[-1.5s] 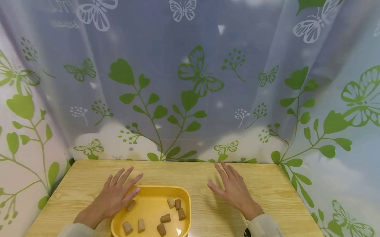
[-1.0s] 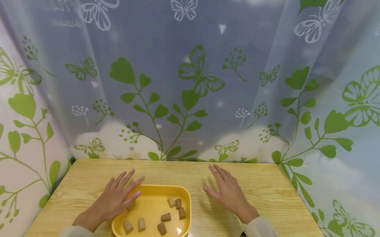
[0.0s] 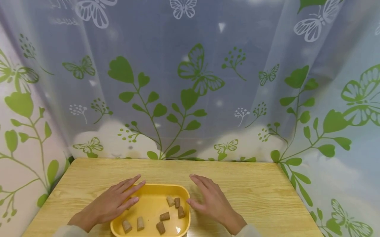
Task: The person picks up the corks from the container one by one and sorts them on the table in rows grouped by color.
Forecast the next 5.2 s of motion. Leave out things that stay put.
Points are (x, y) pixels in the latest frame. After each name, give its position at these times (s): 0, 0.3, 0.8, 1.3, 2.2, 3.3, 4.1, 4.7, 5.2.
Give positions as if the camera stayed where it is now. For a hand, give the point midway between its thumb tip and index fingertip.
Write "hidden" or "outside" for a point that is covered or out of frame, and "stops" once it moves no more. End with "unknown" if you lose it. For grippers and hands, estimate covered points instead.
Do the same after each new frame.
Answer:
brown cork: (164, 216) (164, 216) (164, 216) (164, 216) (164, 216) (165, 216) (165, 213) (172, 205) (185, 198)
right hand: (189, 184) (185, 186) (177, 194) (170, 201) (166, 210) (167, 214) (166, 210) (171, 201) (184, 195)

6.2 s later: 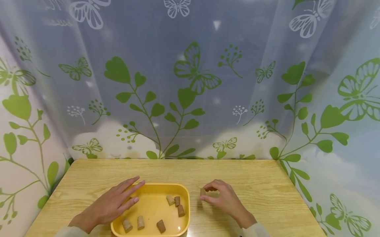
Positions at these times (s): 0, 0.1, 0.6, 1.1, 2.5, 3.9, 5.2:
right hand: (200, 189) (201, 189) (204, 189) (206, 190) (205, 190) (188, 191) (173, 203)

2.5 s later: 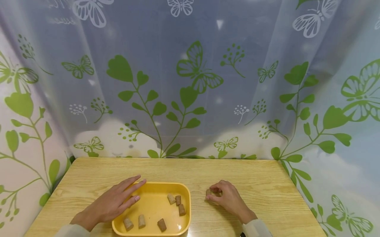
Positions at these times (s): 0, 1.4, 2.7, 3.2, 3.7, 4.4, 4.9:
right hand: (206, 190) (189, 190) (174, 202) (169, 208) (166, 213) (162, 219) (163, 221)

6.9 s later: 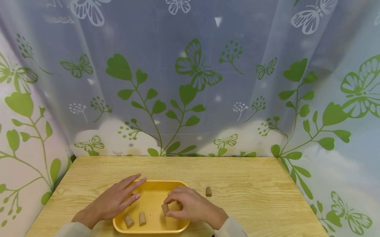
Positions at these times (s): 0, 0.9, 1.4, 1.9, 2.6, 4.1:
brown cork: (165, 209) (176, 202) (187, 190) (199, 184) (209, 182) (216, 187)
right hand: (167, 205) (176, 198) (188, 187) (198, 181) (208, 179) (215, 183)

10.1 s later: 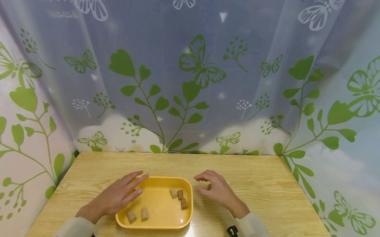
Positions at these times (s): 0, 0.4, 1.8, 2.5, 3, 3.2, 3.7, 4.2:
light beige cork: (144, 214) (144, 214) (144, 214) (144, 214) (143, 213) (144, 213) (144, 212) (151, 206)
right hand: (194, 180) (184, 184) (154, 197) (146, 205) (145, 209) (145, 210) (145, 208) (152, 203)

